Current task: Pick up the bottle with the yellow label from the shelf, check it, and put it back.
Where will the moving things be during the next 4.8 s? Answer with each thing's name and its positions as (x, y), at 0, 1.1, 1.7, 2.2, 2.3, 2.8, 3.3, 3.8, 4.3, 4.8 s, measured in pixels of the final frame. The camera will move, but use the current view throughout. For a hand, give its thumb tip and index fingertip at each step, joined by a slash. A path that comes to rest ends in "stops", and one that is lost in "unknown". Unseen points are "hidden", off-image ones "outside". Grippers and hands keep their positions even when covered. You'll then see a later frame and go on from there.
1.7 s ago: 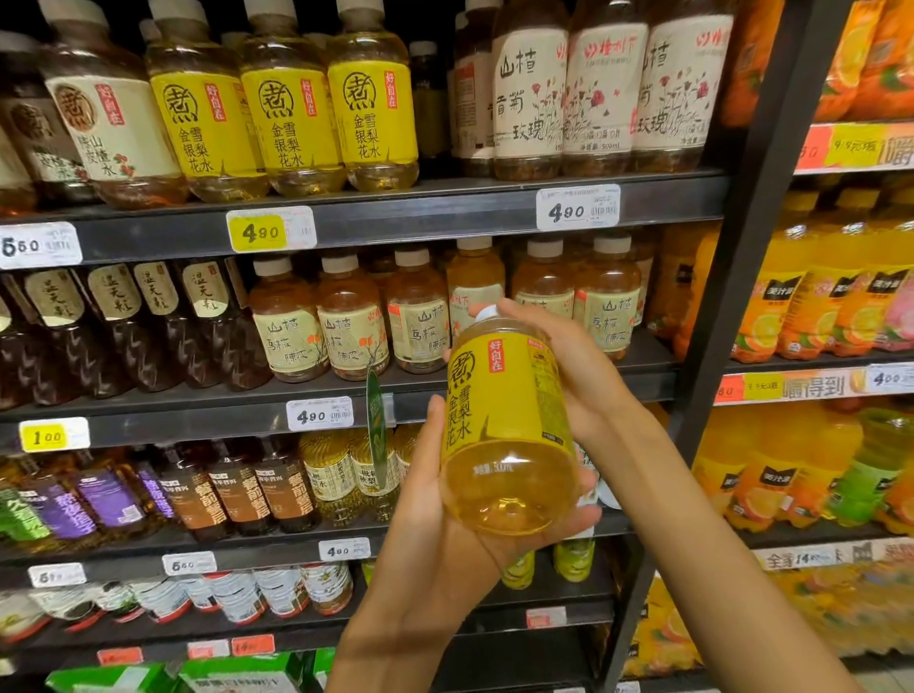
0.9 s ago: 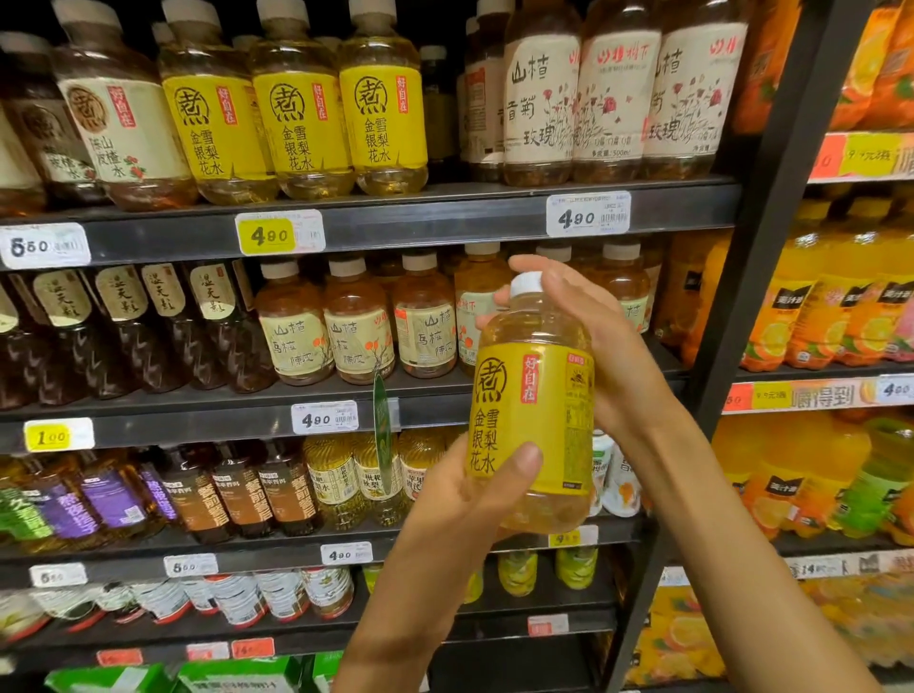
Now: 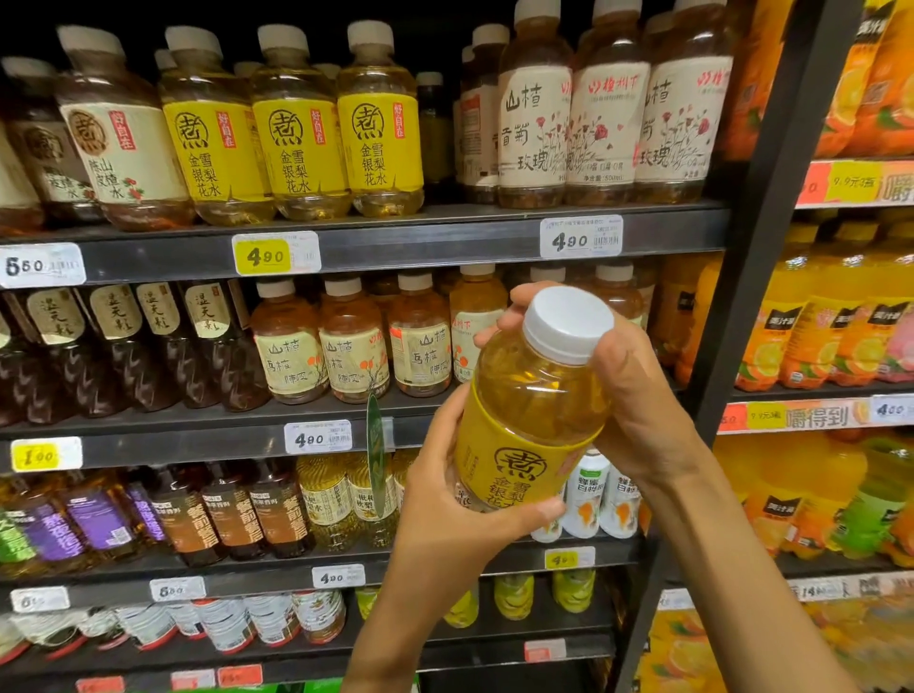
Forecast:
yellow-label drink bottle: (526, 414) (513, 418) (514, 433) (517, 436) (525, 435) (533, 437) (538, 440) (522, 421) (533, 431) (530, 426)
left hand: (566, 506)/(501, 377) (474, 428)/(505, 401) (473, 416)/(512, 401) (454, 414)/(527, 416) (460, 401)/(518, 396) (470, 410)/(563, 425) (512, 435)/(578, 427) (562, 487)/(523, 399) (559, 517)/(518, 400) (561, 490)/(516, 400)
right hand: (594, 319)/(506, 288) (513, 289)/(486, 291) (509, 304)/(490, 293) (518, 286)/(479, 284) (516, 283)/(485, 284) (507, 309)/(488, 321) (509, 335)/(507, 352) (522, 299)/(489, 277) (579, 403)/(529, 307) (517, 322)/(489, 294)

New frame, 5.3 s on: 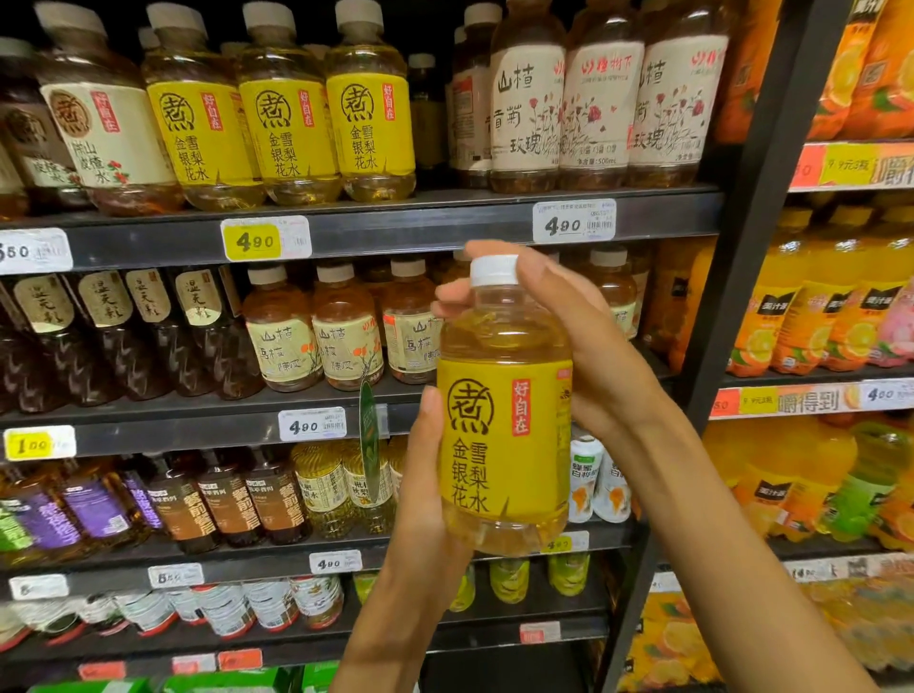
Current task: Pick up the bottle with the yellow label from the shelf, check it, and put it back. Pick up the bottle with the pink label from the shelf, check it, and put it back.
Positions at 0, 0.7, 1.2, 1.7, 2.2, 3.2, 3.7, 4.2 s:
yellow-label drink bottle: (504, 414) (509, 405) (508, 390) (515, 304) (484, 123) (452, 106) stops
left hand: (457, 393)/(511, 373) (446, 380)/(512, 381) (460, 378)/(518, 369) (523, 361)/(502, 287) (504, 182)/(463, 117) (473, 163)/(416, 115) (472, 161)/(412, 119) (472, 174)/(452, 127)
right hand: (512, 256)/(459, 255) (520, 248)/(485, 243) (516, 219)/(470, 227) (579, 155)/(535, 148) outside (463, 10)/(473, 5) (462, 23)/(488, 2) (505, 47)/outside

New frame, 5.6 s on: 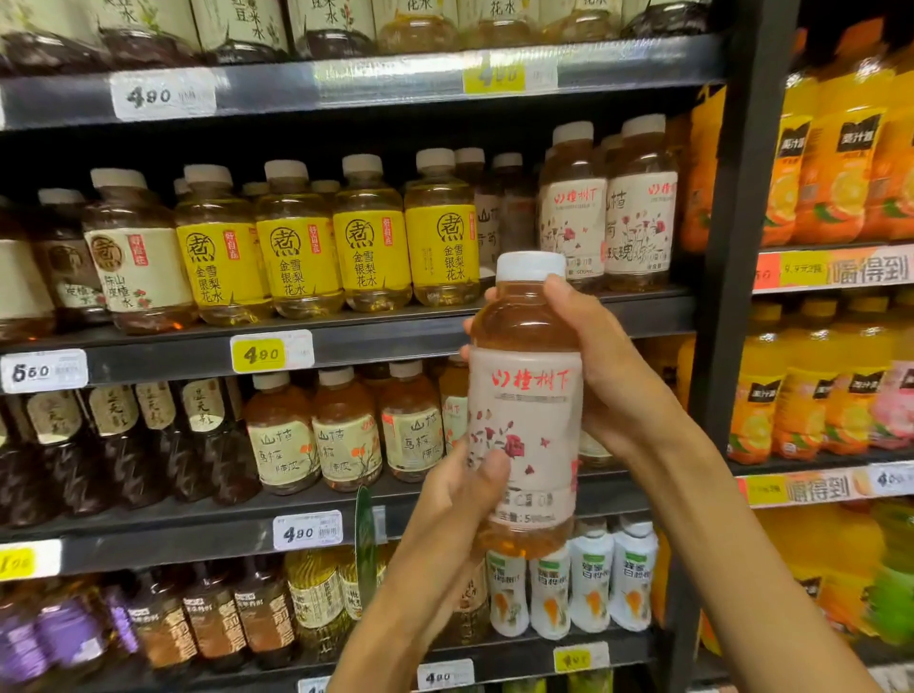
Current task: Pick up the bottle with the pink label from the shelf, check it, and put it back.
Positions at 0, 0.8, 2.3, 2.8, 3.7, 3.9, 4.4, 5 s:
pink floral-label drink bottle: (524, 412) (526, 436) (533, 479) (517, 471) (517, 443) (519, 453) (533, 471) (515, 479)
left hand: (526, 479)/(512, 432) (480, 428)/(554, 437) (484, 451)/(605, 493) (487, 437)/(588, 466) (552, 547)/(504, 427) (542, 544)/(492, 418) (562, 591)/(517, 467) (474, 482)/(531, 463)
right hand: (536, 283)/(484, 305) (544, 269)/(488, 312) (502, 330)/(483, 338) (497, 357)/(480, 386) (515, 456)/(470, 363) (521, 493)/(475, 378) (510, 381)/(472, 363) (505, 333)/(468, 351)

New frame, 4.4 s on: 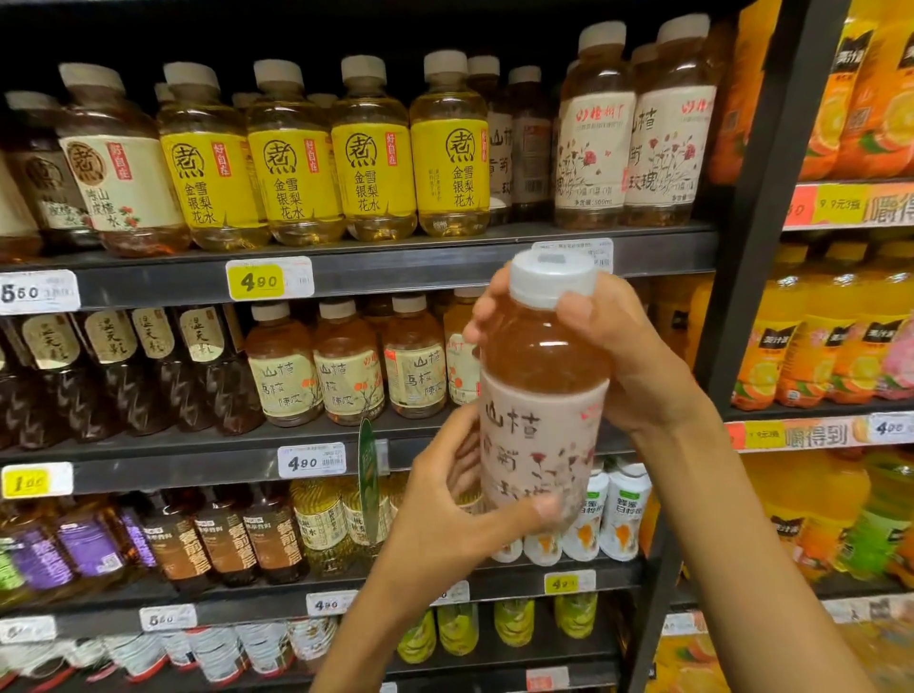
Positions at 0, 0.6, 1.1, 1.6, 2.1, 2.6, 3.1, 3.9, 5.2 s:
pink floral-label drink bottle: (541, 400) (521, 410) (511, 398) (529, 417) (544, 445) (534, 441) (540, 447) (516, 390) (531, 413)
left hand: (566, 512)/(525, 397) (482, 406)/(537, 395) (453, 387)/(511, 373) (548, 419)/(540, 398) (502, 417)/(553, 421) (502, 412)/(588, 436) (523, 427)/(605, 465) (549, 481)/(514, 394) (546, 437)/(524, 402)
right hand: (526, 298)/(484, 282) (520, 253)/(478, 274) (542, 234)/(481, 252) (521, 271)/(498, 290) (557, 268)/(514, 279) (524, 319)/(500, 344) (517, 334)/(509, 347) (528, 274)/(495, 260) (539, 284)/(505, 295)

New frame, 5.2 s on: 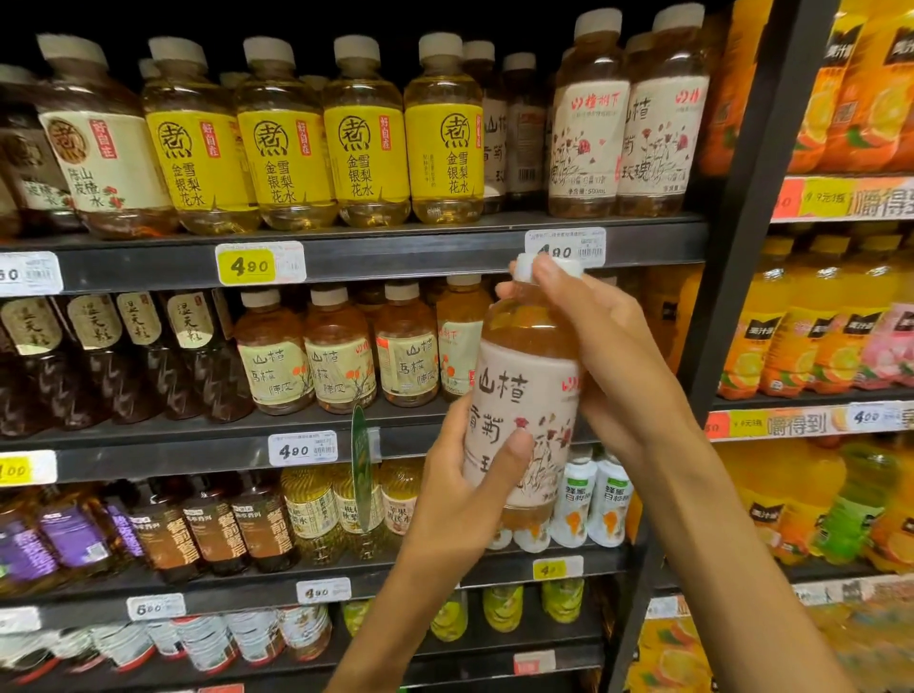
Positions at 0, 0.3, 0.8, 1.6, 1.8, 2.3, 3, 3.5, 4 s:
pink floral-label drink bottle: (526, 397) (533, 416) (522, 408) (531, 394) (527, 401) (553, 337) (544, 126) (531, 118) (522, 126)
left hand: (539, 420)/(518, 387) (486, 419)/(533, 413) (476, 399)/(541, 403) (475, 384)/(530, 380) (516, 416)/(542, 388) (539, 345)/(547, 328) (567, 206)/(492, 123) (553, 181)/(484, 125) (545, 191)/(489, 128)
right hand: (535, 268)/(501, 280) (544, 260)/(500, 274) (544, 253)/(496, 263) (533, 240)/(511, 242) (522, 249)/(503, 251) (566, 204)/(556, 182) (541, 29)/outside (520, 41)/outside (530, 80)/(551, 37)

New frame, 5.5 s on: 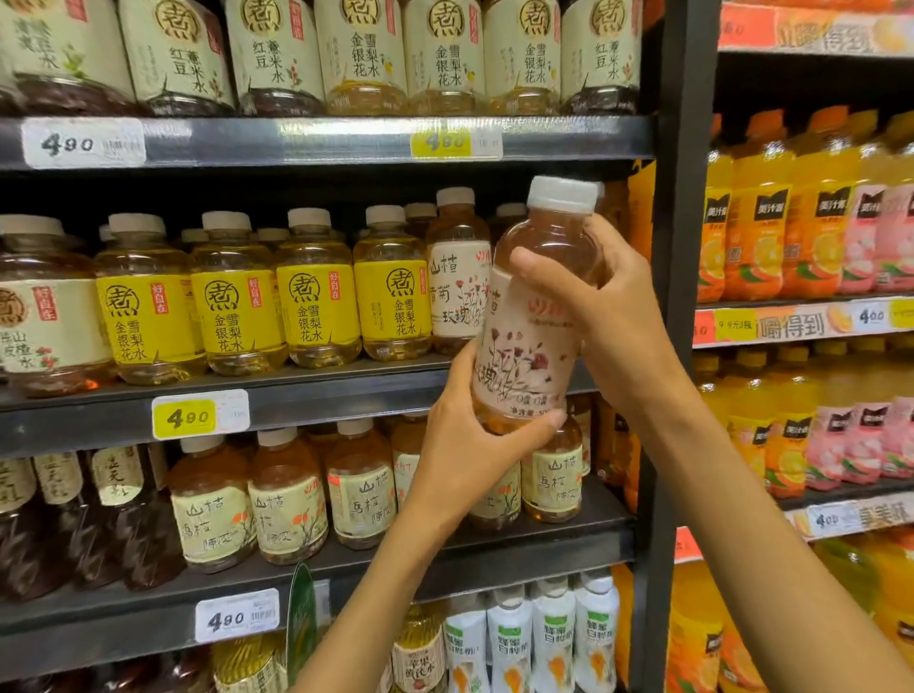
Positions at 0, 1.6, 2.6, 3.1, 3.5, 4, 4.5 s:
pink floral-label drink bottle: (534, 312) (502, 616) (496, 626) (489, 609) (484, 595) (477, 577) (461, 560)
left hand: (564, 417)/(499, 334) (446, 613)/(553, 631) (465, 641)/(518, 619) unknown
right hand: (516, 259)/(526, 224) (513, 424)/(446, 456) (486, 465)/(450, 465) unknown

